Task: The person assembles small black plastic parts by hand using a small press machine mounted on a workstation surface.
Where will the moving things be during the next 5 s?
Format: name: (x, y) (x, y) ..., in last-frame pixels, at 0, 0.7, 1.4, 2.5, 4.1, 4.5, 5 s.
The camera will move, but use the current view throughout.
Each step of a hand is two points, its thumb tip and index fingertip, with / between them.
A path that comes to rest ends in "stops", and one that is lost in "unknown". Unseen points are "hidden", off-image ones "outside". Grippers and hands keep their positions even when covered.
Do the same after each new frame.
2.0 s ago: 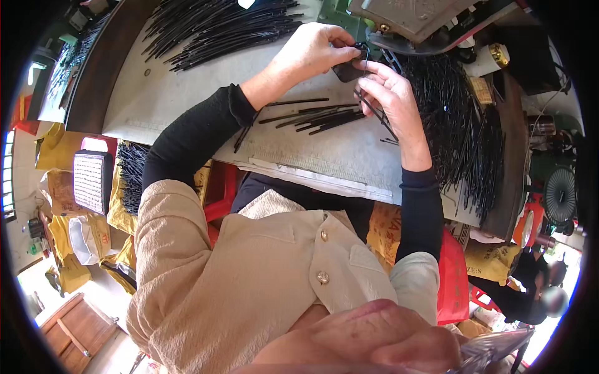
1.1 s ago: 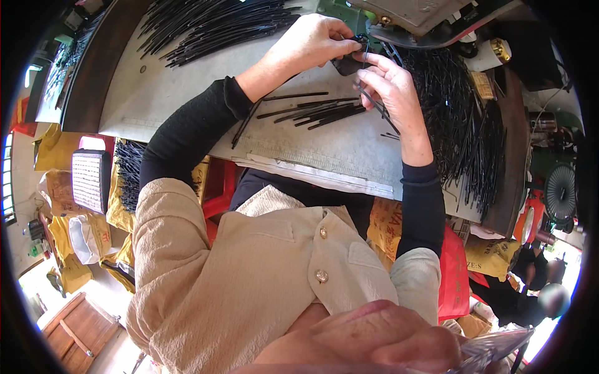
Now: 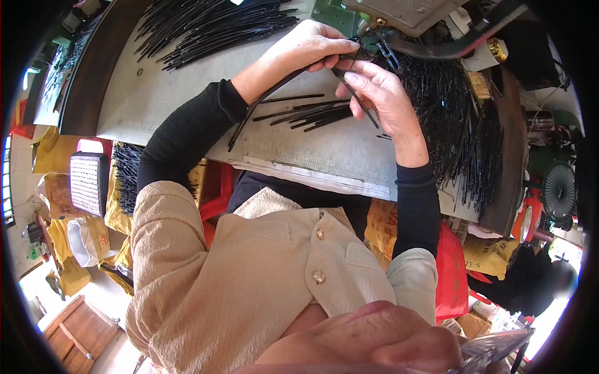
black folding rib assembly: (358, 98) (353, 66) (359, 39) (360, 39) (349, 108) (352, 107) (357, 103)
thin black tipped rod: (244, 122) (244, 122) (244, 122) (244, 122) (269, 91) (286, 95) (287, 85)
left hand: (357, 47)/(347, 58) (355, 68)/(341, 75) (343, 31)/(328, 45) (343, 30)/(326, 43) (328, 40)/(326, 42) (344, 43)/(348, 39) (352, 39)/(355, 36)
right hand: (351, 75)/(338, 67) (373, 72)/(364, 65) (399, 54)/(388, 48) (401, 53)/(390, 46) (351, 97)/(345, 85) (354, 92)/(347, 82) (360, 82)/(351, 75)

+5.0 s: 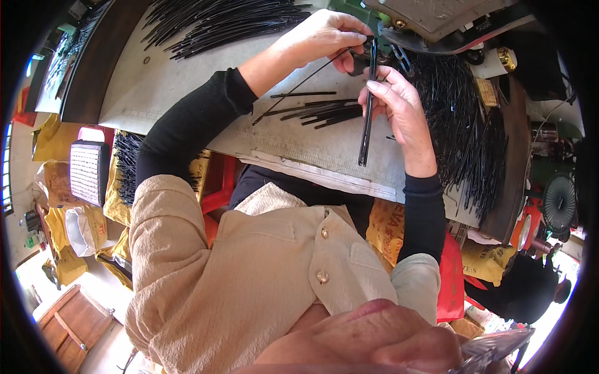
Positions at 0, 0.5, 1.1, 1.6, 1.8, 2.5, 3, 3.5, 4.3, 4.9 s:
black folding rib assembly: (369, 103) (369, 100) (368, 99) (370, 100) (368, 98) (369, 99) (407, 114) (496, 124) hidden hidden
thin black tipped rod: (304, 80) (302, 74) (323, 88) (328, 90) (327, 89) (325, 87) hidden hidden hidden hidden
left hand: (367, 38)/(369, 35) (368, 37)/(366, 37) (371, 40)/(369, 49) (369, 42)/(366, 56) (369, 43)/(364, 58) (368, 42)/(364, 56) (362, 54)/(348, 66) (349, 94)/(350, 85) (354, 87)/(350, 81) (359, 77)/(360, 76)
right hand: (373, 82)/(364, 75) (375, 79)/(365, 74) (374, 72)/(366, 69) (373, 65)/(370, 62) (372, 65)/(367, 64) (373, 63)/(366, 62) (402, 99)/(389, 97) (493, 128)/(505, 118) (417, 102)/(416, 97) (421, 106)/(418, 99)

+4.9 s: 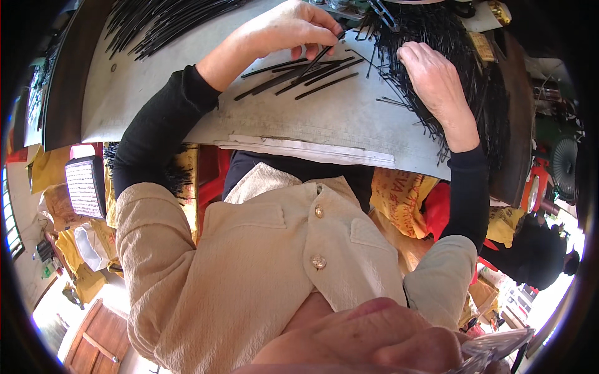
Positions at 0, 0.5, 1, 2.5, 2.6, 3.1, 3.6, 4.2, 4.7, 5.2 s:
short black strut: (318, 58) (329, 45) hidden (351, 88) (355, 95) (347, 100) stops
short black strut: hidden hidden (323, 46) (332, 48) (330, 53) (303, 28) (305, 27) (314, 9) stops
black folding rib assembly: hidden hidden hidden (391, 82) (391, 84) (351, 37) (347, 28) (352, 10) (352, 9) (361, 7)
left hand: (335, 39)/(337, 37) (329, 27)/(335, 20) (325, 48)/(326, 37) (335, 43)/(334, 44) (334, 47)/(333, 48) (326, 16)/(325, 25) (324, 16)/(324, 28) outside/(331, 10) stops
right hand: (411, 63)/(407, 55) (405, 64)/(409, 62) (410, 66)/(413, 65) (365, 53)/(359, 58) (365, 59)/(359, 64) (353, 46)/(347, 44) (351, 36)/(345, 38) (355, 17)/(349, 19) (356, 16)/(350, 19) (373, 14)/(366, 9)

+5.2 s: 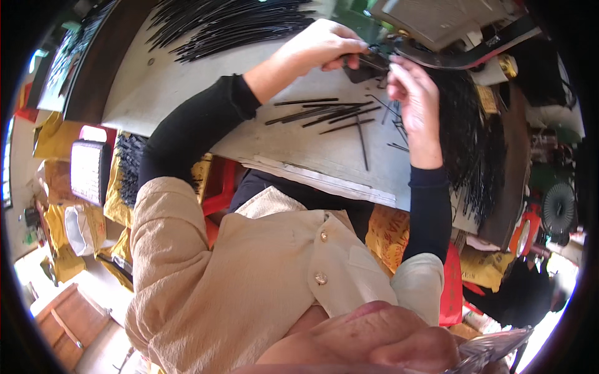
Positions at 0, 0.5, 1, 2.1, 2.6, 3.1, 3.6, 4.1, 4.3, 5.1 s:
short black strut: (348, 57) (380, 78) (391, 91) (383, 115) (384, 115) (370, 103) (325, 75) (324, 68) hidden hidden
black folding rib assembly: (388, 59) (406, 65) (404, 65) (377, 66) (377, 66) (372, 61) (372, 66) (378, 66) (378, 52) (381, 47)
long black channel rib: hidden hidden (239, 41) (311, 76) (311, 77) (309, 75) hidden hidden hidden hidden
left hand: (366, 48)/(363, 55) (337, 53)/(335, 47) (284, 28)/(280, 24) (366, 46)/(371, 42) (370, 48)/(373, 43) (369, 48)/(360, 60) (364, 70)/(357, 69) (369, 68)/(350, 74) (359, 46)/(342, 54) (358, 42)/(345, 49)
right hand: (398, 67)/(392, 61) (421, 68)/(411, 63) (419, 66)/(409, 60) (374, 75)/(362, 71) (373, 75)/(362, 71) (365, 80)/(349, 79) (382, 76)/(373, 73) (399, 70)/(388, 68) (411, 65)/(401, 62) (415, 63)/(408, 58)

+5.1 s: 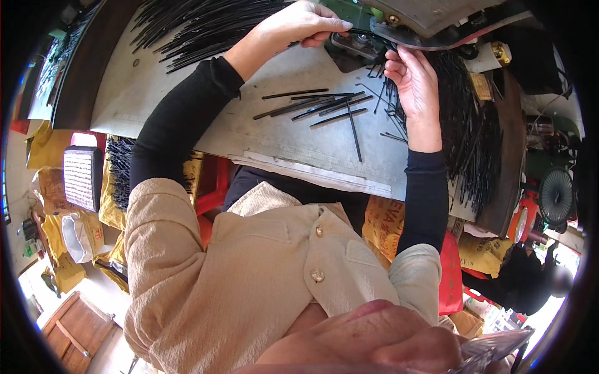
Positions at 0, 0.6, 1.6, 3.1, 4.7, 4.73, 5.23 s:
thin black tipped rod: (270, 57) (270, 57) (247, 82) (336, 40) hidden hidden (286, 76)
black folding rib assembly: (369, 35) (373, 39) (362, 95) (353, 106) (362, 98) stops
left hand: (345, 30)/(332, 38) (359, 26)/(342, 41) (297, 43)/(292, 38) (338, 45)/(338, 41) (359, 32)/(358, 28) (361, 31)/(359, 29) (361, 33)/(353, 46)
right hand: (405, 50)/(398, 45) (415, 51)/(409, 43) (363, 75)/(350, 69) (354, 87)/(343, 73) (368, 70)/(355, 61) stops

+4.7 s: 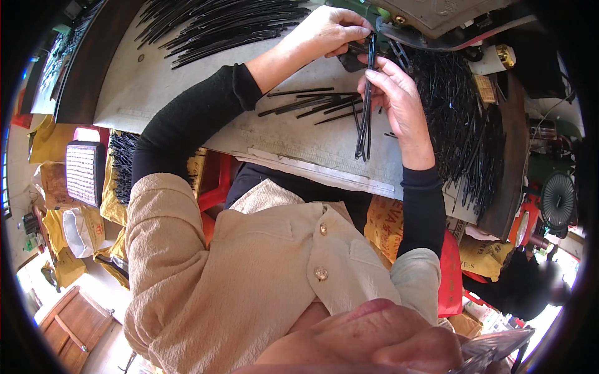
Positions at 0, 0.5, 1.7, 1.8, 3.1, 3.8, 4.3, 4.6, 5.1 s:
thin black tipped rod: hidden (292, 74) (323, 92) (324, 93) (325, 88) hidden hidden hidden hidden
short black strut: (358, 126) (358, 126) (358, 126) (358, 126) (358, 126) (358, 126) (358, 126) (363, 140) (369, 112)
black folding rib assembly: (368, 97) (369, 98) (372, 99) (371, 99) (369, 99) (376, 108) (495, 142) (499, 146) hidden
left hand: (367, 31)/(365, 28) (367, 33)/(359, 45) (368, 41)/(365, 51) (369, 39)/(368, 50) (366, 39)/(361, 52) (377, 48)/(366, 56) (367, 85)/(356, 85) (349, 133)/(357, 127) (356, 110)/(357, 104)
right hand: (373, 70)/(361, 61) (374, 70)/(362, 65) (373, 60)/(366, 61) (371, 59)/(364, 61) (368, 53)/(363, 56) (376, 65)/(368, 76) (490, 136)/(490, 128) (503, 135)/(514, 133) (416, 112)/(420, 109)

